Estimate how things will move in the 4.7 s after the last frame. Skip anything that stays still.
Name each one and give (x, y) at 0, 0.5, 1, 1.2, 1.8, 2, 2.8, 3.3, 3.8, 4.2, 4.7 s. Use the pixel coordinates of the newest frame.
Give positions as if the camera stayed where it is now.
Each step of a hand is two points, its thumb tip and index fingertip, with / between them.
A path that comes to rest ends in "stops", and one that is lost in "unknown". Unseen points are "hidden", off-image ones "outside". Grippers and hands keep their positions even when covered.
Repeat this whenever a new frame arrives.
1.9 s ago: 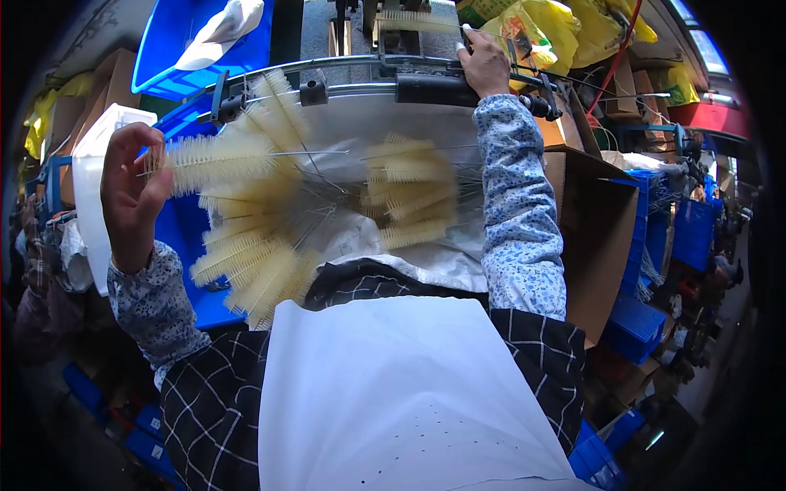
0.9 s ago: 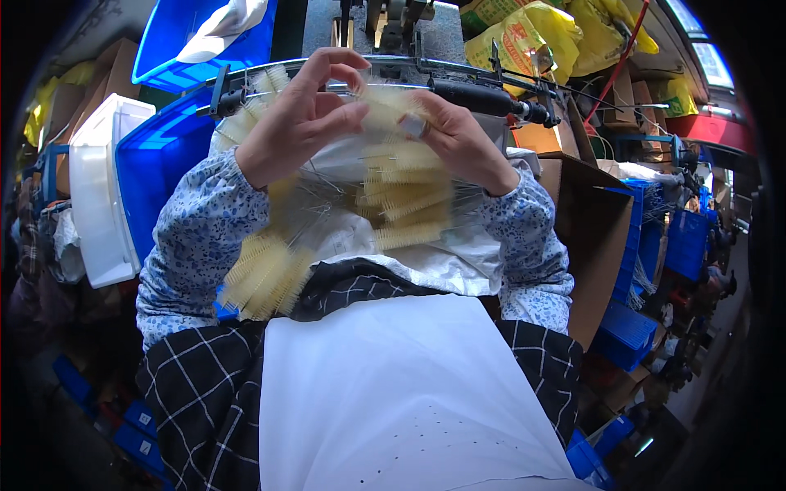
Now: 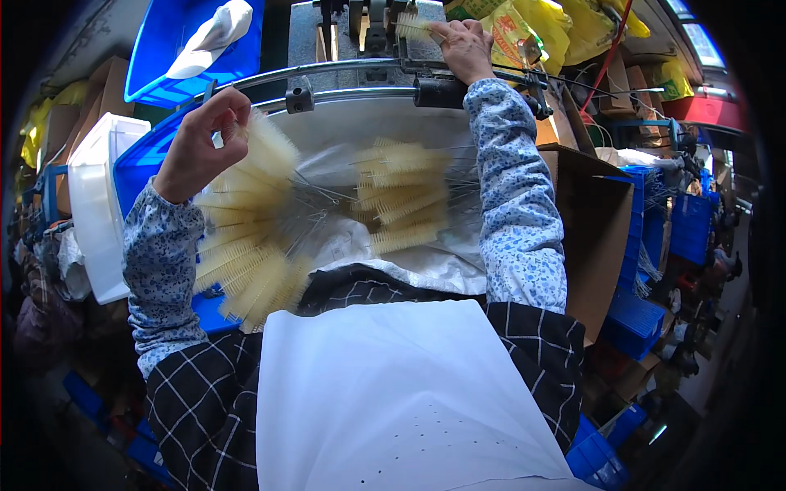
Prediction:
cream bottle brush: (427, 29) (433, 28) (392, 23) (356, 22) (419, 25) (438, 27) hidden hidden hidden hidden hidden
cream bottle brush: (264, 141) (226, 148) (203, 151) (209, 146) (205, 144) (208, 132) (357, 129) (428, 35) (426, 25) (432, 26) (365, 23)
cream bottle brush: hidden hidden hidden hidden hidden hidden hidden (251, 177) (213, 160) (212, 158) (203, 158)
sliding carriage with black grip: (452, 93) (452, 94) (411, 91) (370, 90) (438, 92) (459, 94) (454, 94) (454, 94) (454, 94) (450, 94) (381, 92)
left hand: (238, 136)/(248, 111) (187, 150)/(185, 119) (155, 157)/(147, 124) (164, 152)/(156, 118) (150, 146)/(144, 110) (147, 124)/(142, 84) (335, 140)/(329, 98) (218, 180)/(222, 160) (174, 169)/(173, 141) (167, 167)/(165, 136) (154, 171)/(152, 135)
right hand: (439, 39)/(430, 27) (473, 52)/(484, 34) (435, 44)/(443, 28) (399, 39)/(406, 26) (456, 47)/(463, 32) (487, 40)/(488, 32) (382, 139)/(365, 119) (446, 47)/(437, 31) (441, 33)/(432, 16) (470, 50)/(479, 33) (408, 43)/(416, 26)

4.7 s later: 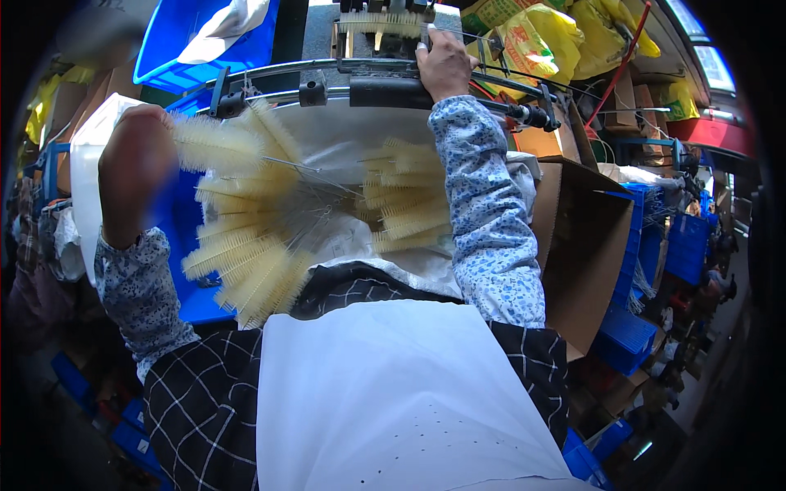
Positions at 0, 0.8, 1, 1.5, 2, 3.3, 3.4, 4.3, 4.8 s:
cream bottle brush: (381, 23) (446, 33) (452, 31) (410, 205) stops
cream bottle brush: (211, 145) (203, 128) (241, 114) (389, 121) (442, 39) (425, 28) (402, 27) (462, 33) (447, 117)
cream bottle brush: hidden hidden hidden hidden (269, 154) (210, 135) (211, 133) (241, 123) (329, 127)
sliding carriage with black grip: (391, 92) (463, 100) (467, 100) (468, 102) (468, 102) (436, 98) (415, 95) (476, 101) (473, 99)
left hand: (162, 154)/(163, 118) (141, 137)/(144, 102) (175, 103)/(187, 77) (358, 126)/(356, 103) (261, 149)/(256, 135) (161, 132)/(157, 121) (160, 131)/(156, 120) (175, 115)/(182, 97) (270, 100)/(282, 89)
right hand: (421, 46)/(431, 30) (489, 49)/(492, 40) (507, 46)/(509, 40) (416, 149)/(396, 136) (463, 52)/(452, 40) (461, 54)/(472, 37) (442, 50)/(452, 34) (505, 53)/(506, 43) (516, 128)/(512, 91)

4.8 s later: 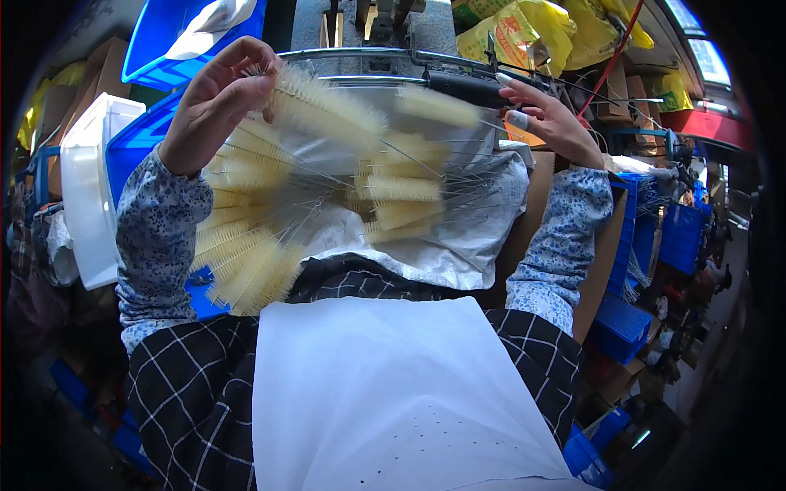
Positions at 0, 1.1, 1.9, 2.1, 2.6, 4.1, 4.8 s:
cream bottle brush: (438, 107) (408, 167) stops
cream bottle brush: (322, 108) (437, 27) (440, 22) (431, 21) (369, 12) hidden (394, 122)
cream bottle brush: hidden (260, 154) (216, 127) (196, 129) (201, 129) (388, 96) (440, 31)
sliding carriage with black grip: (465, 87) (465, 87) (455, 90) (445, 87) (379, 81) (468, 90) (468, 90)
left hand: (262, 80)/(275, 70) (240, 160)/(232, 144) (178, 126)/(179, 102) (157, 131)/(159, 102) (159, 130)/(160, 100) (362, 96)/(358, 73) (245, 189)/(258, 165)
right hand: (509, 115)/(504, 79) (456, 37)/(441, 23) (477, 48)/(487, 33) (469, 47)/(477, 31) (412, 37)/(421, 19) (394, 126)/(385, 98) (458, 44)/(455, 32)

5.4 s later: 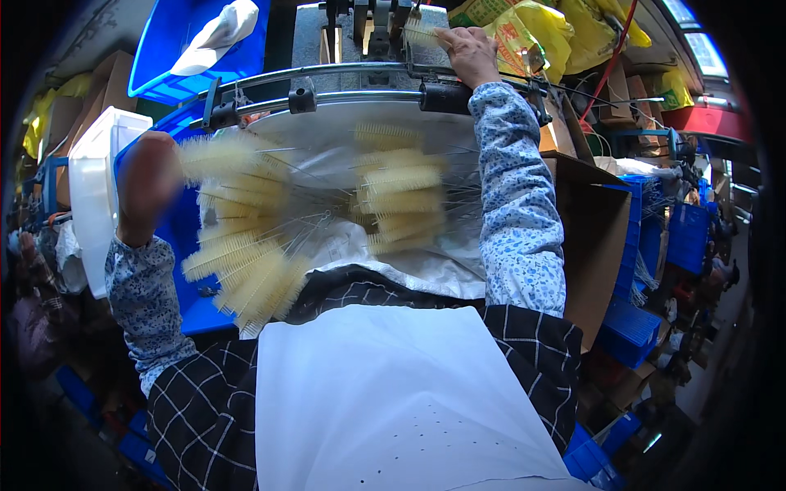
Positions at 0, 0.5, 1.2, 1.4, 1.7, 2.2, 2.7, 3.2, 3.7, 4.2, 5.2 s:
cream bottle brush: (427, 34) (442, 33) (364, 26) (347, 26) (402, 29) (452, 36) hidden hidden hidden hidden hidden
cream bottle brush: (219, 157) (212, 149) (191, 143) (192, 141) (176, 146) (227, 117) (351, 123) (434, 40) (431, 37) (444, 35) (362, 23)
cream bottle brush: hidden hidden hidden hidden hidden hidden hidden (259, 163) (257, 166) (232, 158) (237, 140)
sliding carriage with black grip: (458, 98) (457, 99) (374, 93) (356, 94) (418, 96) (467, 101) (462, 101) (462, 101) (462, 101) (458, 102) (367, 93)
left hand: (175, 180)/(173, 148) (165, 178)/(163, 142) (145, 174)/(141, 138) (147, 166)/(145, 131) (129, 169)/(127, 138) (169, 118)/(179, 78) (324, 122)/(329, 99) (250, 175)/(245, 138) (239, 172)/(238, 151) (199, 152)/(200, 125) (194, 138)/(202, 103)
right hand: (447, 45)/(438, 32) (476, 58)/(488, 41) (405, 47)/(415, 29) (391, 45)/(400, 28) (442, 52)/(449, 37) (513, 55)/(511, 46) (379, 136)/(372, 116) (461, 58)/(451, 41) (455, 51)/(444, 35) (477, 57)/(490, 37) (400, 43)/(410, 27)

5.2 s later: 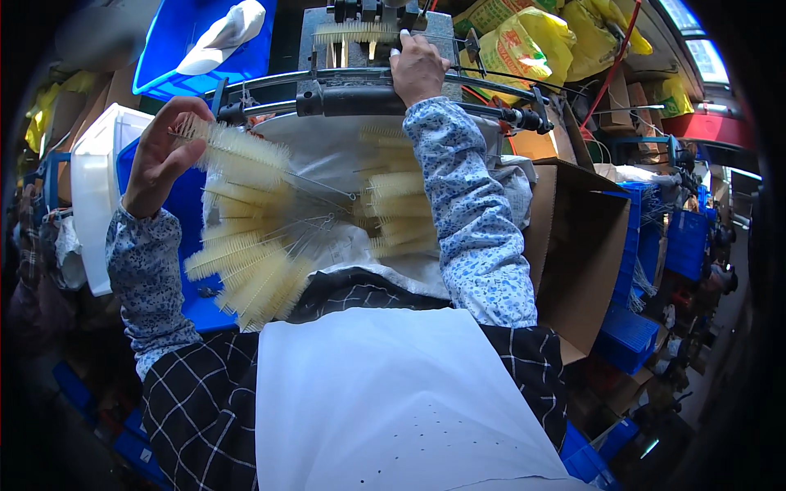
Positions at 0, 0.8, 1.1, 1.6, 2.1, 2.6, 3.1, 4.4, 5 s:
cream bottle brush: (356, 33) (448, 45) hidden hidden hidden hidden hidden hidden hidden
cream bottle brush: (237, 151) (272, 142) (372, 122) (426, 49) (423, 45) (438, 43) (401, 39) (434, 46) hidden
cream bottle brush: hidden hidden hidden (258, 194) (248, 183) (236, 161) (220, 158) (220, 145) (392, 65)
sliding carriage with black grip: (362, 101) (457, 107) (453, 107) (453, 107) (453, 107) (453, 109) (415, 104) (429, 107) (440, 110)
left hand: (197, 149)/(205, 115) (220, 136)/(224, 108) (330, 132)/(327, 109) (244, 209)/(246, 176) (226, 188)/(228, 163) (199, 169)/(201, 140) (180, 168)/(183, 133) (163, 137)/(168, 108) (254, 182)/(255, 137)
right hand: (394, 52)/(404, 36) (504, 64)/(500, 57) (423, 133)/(417, 104) (449, 63)/(440, 48) (445, 53)/(432, 40) (472, 68)/(484, 50) (439, 62)/(446, 45) (497, 68)/(491, 64) (407, 92)/(401, 77)

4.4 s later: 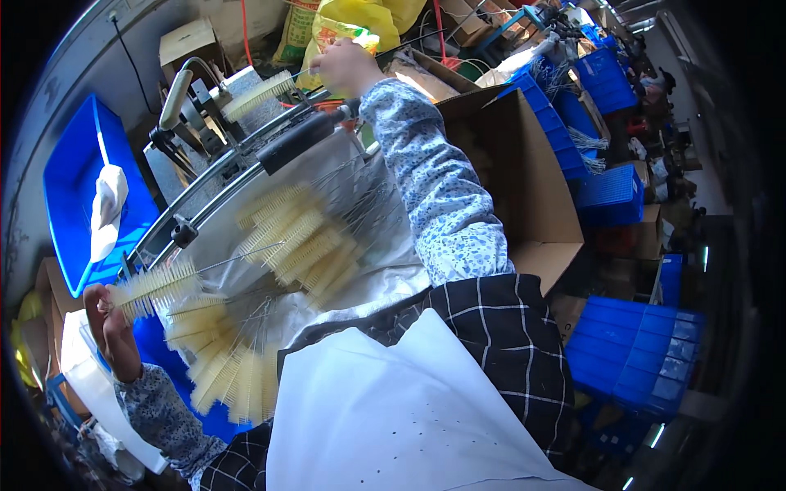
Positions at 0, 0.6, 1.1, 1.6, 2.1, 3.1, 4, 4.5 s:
cream bottle brush: (154, 288) (230, 140) (248, 112) (244, 104) (242, 105) (241, 105) hidden hidden
cream bottle brush: hidden hidden (204, 310) (195, 312) (165, 322) (156, 333) (225, 228) (255, 109)
left hand: (113, 308)/(104, 286) (198, 298)/(177, 265) (200, 320)/(189, 298) (187, 321)/(177, 294) (143, 330)/(126, 306) (130, 340)/(111, 315) (200, 245)/(182, 237) (272, 210)/(249, 176)
right hand: (316, 72)/(311, 72) (253, 152)/(241, 144) (269, 110)/(257, 104) (265, 97)/(246, 89) (281, 100)/(279, 81) (280, 102)/(274, 86) (265, 216)/(248, 198) (276, 108)/(263, 102)

